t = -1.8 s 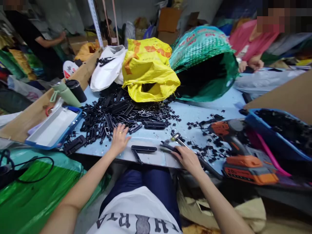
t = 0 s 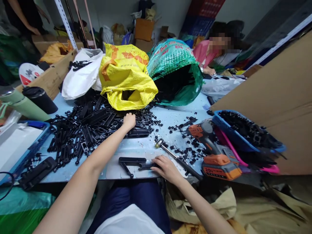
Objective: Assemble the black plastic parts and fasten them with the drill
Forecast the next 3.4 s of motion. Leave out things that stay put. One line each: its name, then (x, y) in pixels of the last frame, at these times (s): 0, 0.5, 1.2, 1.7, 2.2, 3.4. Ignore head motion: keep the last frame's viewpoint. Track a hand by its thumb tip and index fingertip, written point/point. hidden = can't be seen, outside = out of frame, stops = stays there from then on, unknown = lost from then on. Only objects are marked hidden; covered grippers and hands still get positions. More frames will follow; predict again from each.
black plastic stand base: (133, 160) (133, 160) (133, 160) (133, 160) (133, 159) (146, 158)
left hand: (134, 119)/(135, 117) (140, 114)/(141, 112) (120, 146)/(120, 146) (122, 159)/(122, 159) (142, 171)/(140, 158) (153, 175)/(149, 155)
right hand: (153, 167)/(152, 160) (171, 127)/(172, 126) (150, 152)/(149, 151) (145, 163)/(142, 159) (147, 169)/(143, 158) (141, 141)/(137, 136)

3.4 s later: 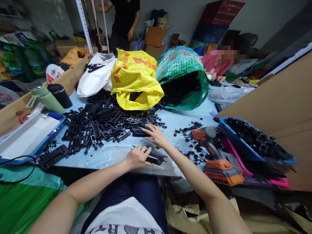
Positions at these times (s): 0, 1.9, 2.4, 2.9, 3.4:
black plastic stand base: (149, 156) (140, 137) stops
black plastic stand base: hidden (138, 127) (147, 160) (145, 160) (151, 158)
short black plastic link arm: hidden hidden (122, 154) (125, 152) (131, 156)
right hand: (145, 140)/(141, 135) (142, 131)/(141, 125) (160, 161)/(152, 155) (150, 151)/(158, 151) (147, 151)/(146, 144)

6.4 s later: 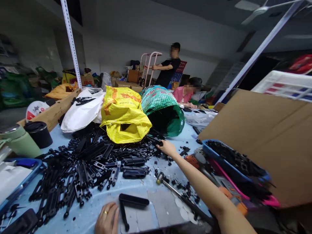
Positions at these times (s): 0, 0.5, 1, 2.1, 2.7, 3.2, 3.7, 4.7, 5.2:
black plastic stand base: (134, 201) (137, 204) (135, 204) (130, 204) (137, 206) (137, 206) (137, 208) (133, 206) (133, 206)
short black plastic link arm: (124, 216) (124, 216) (124, 216) (124, 216) (124, 216) (124, 216) (125, 226) (129, 215) (127, 215)
long black plastic bar: (155, 140) (166, 208) (172, 226) (164, 212) (167, 221) stops
left hand: (116, 213)/(119, 208) (143, 193)/(143, 190) (136, 207)/(140, 199) (156, 206)/(152, 193) (141, 178)/(143, 174) (119, 201)/(120, 203) (125, 205)/(130, 199) (130, 220)/(126, 225) (127, 221)/(123, 227)
right hand: (157, 145)/(160, 143) (164, 178)/(166, 169) (167, 224)/(167, 216) (156, 217)/(158, 211) (170, 165)/(171, 164) (160, 184)/(160, 184) (151, 205)/(152, 207) (131, 208)/(121, 199) (131, 211)/(120, 202)

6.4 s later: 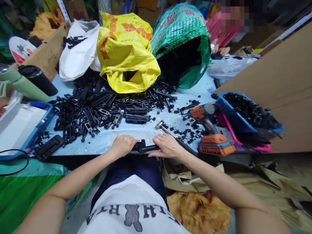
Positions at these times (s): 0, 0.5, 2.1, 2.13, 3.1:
black plastic stand base: (135, 145) (160, 182) hidden hidden (130, 122)
long black plastic bar: (150, 149) (156, 185) hidden hidden hidden
black plastic stand base: hidden hidden (127, 121) (128, 123) (140, 137)
left hand: (139, 142)/(132, 145) (147, 181)/(153, 166) unknown

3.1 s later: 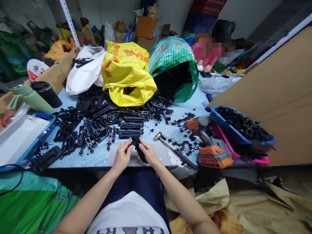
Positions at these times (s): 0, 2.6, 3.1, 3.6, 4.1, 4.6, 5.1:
black plastic stand base: (139, 149) (131, 149) (135, 156) (133, 151) (121, 153) stops
short black plastic link arm: hidden (126, 152) (128, 156) (130, 161) hidden hidden hidden
long black plastic bar: hidden hidden hidden (166, 116) (147, 139) (145, 161) (143, 160)

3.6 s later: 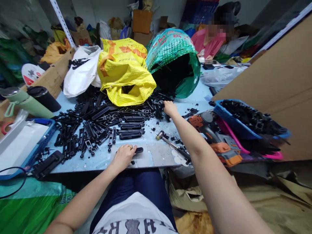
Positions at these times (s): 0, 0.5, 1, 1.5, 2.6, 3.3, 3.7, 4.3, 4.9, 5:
black plastic stand base: (136, 151) (123, 155) (127, 154) (125, 154) (125, 148) (126, 147) (125, 147) (120, 155) stops
long black plastic bar: (167, 113) (148, 139) (147, 161) (144, 161) (147, 149) (150, 149) (149, 150) (140, 154) stops
small hammer with black handle: (175, 147) (175, 147) (175, 147) (175, 147) (175, 147) (179, 141) (166, 151) (171, 145) stops
left hand: (134, 153)/(138, 148) (136, 144)/(136, 139) (145, 163)/(141, 151) (142, 168)/(138, 151) (149, 163)/(148, 151) (165, 173)/(159, 149) (160, 165)/(154, 148) (136, 159)/(134, 149) (137, 159)/(135, 149) (135, 156)/(133, 146)
right hand: (165, 107)/(165, 105) (150, 139)/(148, 140) (148, 164)/(151, 160) (148, 163)/(149, 160) (148, 152)/(149, 146) (181, 150)/(179, 154) (171, 155)/(171, 161) (146, 155)/(147, 153) (145, 154)/(147, 151) (146, 149)/(146, 148)

